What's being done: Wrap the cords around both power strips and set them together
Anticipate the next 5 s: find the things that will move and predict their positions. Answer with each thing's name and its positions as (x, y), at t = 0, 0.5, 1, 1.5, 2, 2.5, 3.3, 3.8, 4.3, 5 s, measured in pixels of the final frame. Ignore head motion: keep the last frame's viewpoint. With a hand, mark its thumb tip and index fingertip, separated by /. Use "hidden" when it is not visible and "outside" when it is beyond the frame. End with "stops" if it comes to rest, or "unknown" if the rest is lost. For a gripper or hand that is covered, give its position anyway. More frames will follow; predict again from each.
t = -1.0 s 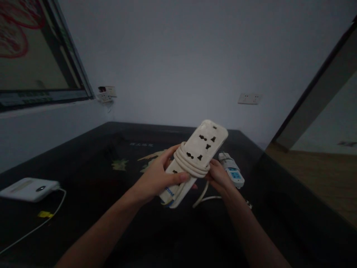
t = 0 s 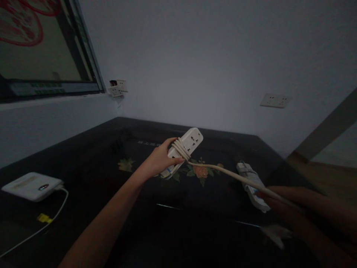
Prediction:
cream-white power strip with cord: (182, 151) (200, 166) (229, 201) (226, 207) (231, 198) (214, 185) (241, 211) (218, 142) (176, 128) (178, 142)
left hand: (183, 160)/(179, 139) (197, 179)/(194, 163) (220, 226)/(220, 197) (231, 219)/(221, 194) (227, 213)/(226, 192) (203, 196)/(205, 189) (202, 208)/(218, 195) (199, 172)/(195, 138) (174, 138)/(170, 130) (173, 148)/(172, 140)

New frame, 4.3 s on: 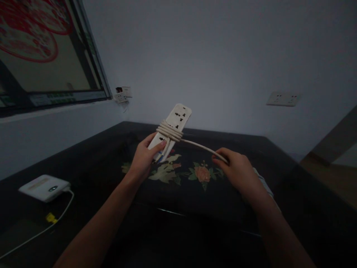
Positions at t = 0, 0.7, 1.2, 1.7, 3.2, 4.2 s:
cream-white power strip with cord: (171, 132) (175, 145) (186, 155) (193, 170) (240, 189) (216, 176)
left hand: (168, 142)/(165, 134) (170, 152)/(170, 144) (179, 165)/(180, 148) (184, 176)/(190, 162) (217, 202)/(214, 178) (206, 184)/(203, 177)
right hand: (214, 159)/(212, 160) (216, 171)/(216, 177) (215, 185)/(207, 182) (211, 172)/(211, 179) (219, 192)/(218, 211) (212, 213)/(216, 200)

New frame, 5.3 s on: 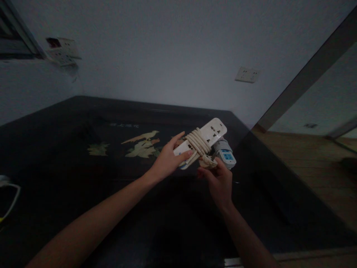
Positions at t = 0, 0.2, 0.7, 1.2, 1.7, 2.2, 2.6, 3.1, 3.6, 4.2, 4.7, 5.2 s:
cream-white power strip with cord: (200, 142) (198, 142) (195, 141) (207, 146) (203, 145) (199, 143) (200, 146) (200, 146) (201, 150) (200, 146) (203, 146) (200, 146)
left hand: (193, 151)/(186, 133) (190, 146)/(183, 132) (189, 147)/(184, 132) (200, 158)/(191, 141) (204, 162)/(194, 140) (199, 156)/(191, 137) (198, 153)/(198, 146) (196, 152)/(194, 143) (205, 170)/(202, 152) (208, 173)/(200, 145) (205, 172)/(200, 142) (206, 168)/(198, 142)
right hand: (197, 166)/(201, 166) (200, 167)/(203, 161) (193, 164)/(195, 159) (207, 165)/(217, 161) (211, 167)/(215, 156) (206, 167)/(209, 152) (210, 167)/(214, 153) (211, 164)/(211, 148) (212, 171)/(216, 147) (208, 168)/(210, 153) (207, 169)/(214, 153) (208, 167)/(212, 151)

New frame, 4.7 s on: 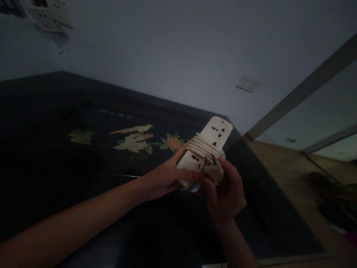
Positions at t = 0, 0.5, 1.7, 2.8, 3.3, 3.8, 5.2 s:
cream-white power strip with cord: (205, 150) (201, 149) (192, 150) (191, 145) (188, 146) (189, 142) (186, 177)
left hand: (204, 178)/(199, 144) (205, 173)/(198, 144) (190, 145)/(189, 145) (195, 158)/(188, 143) (193, 155)/(190, 143) (195, 155)/(187, 140) (186, 186)/(193, 172)
right hand: (205, 175)/(217, 159) (207, 172)/(215, 157) (198, 167)/(196, 150) (198, 162)/(198, 143) (196, 162)/(194, 146) (199, 162)/(198, 145) (193, 211)/(184, 155)

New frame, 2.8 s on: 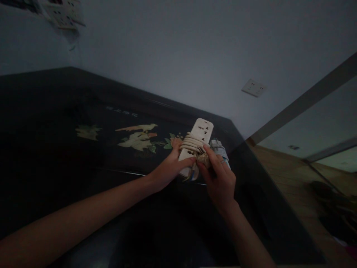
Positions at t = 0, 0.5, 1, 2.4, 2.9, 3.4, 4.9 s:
cream-white power strip with cord: (195, 146) (192, 147) (193, 143) (189, 176) (183, 171) (187, 152) (209, 148)
left hand: (198, 158)/(192, 143) (197, 155)/(194, 144) (198, 155)/(191, 141) (188, 185)/(195, 172) (185, 164)/(183, 170) (183, 143)/(182, 143) (197, 151)/(198, 147)
right hand: (201, 162)/(202, 144) (199, 162)/(198, 147) (202, 163)/(202, 146) (193, 210)/(187, 155) (181, 191)/(183, 163) (182, 161)/(189, 151) (204, 164)/(200, 151)

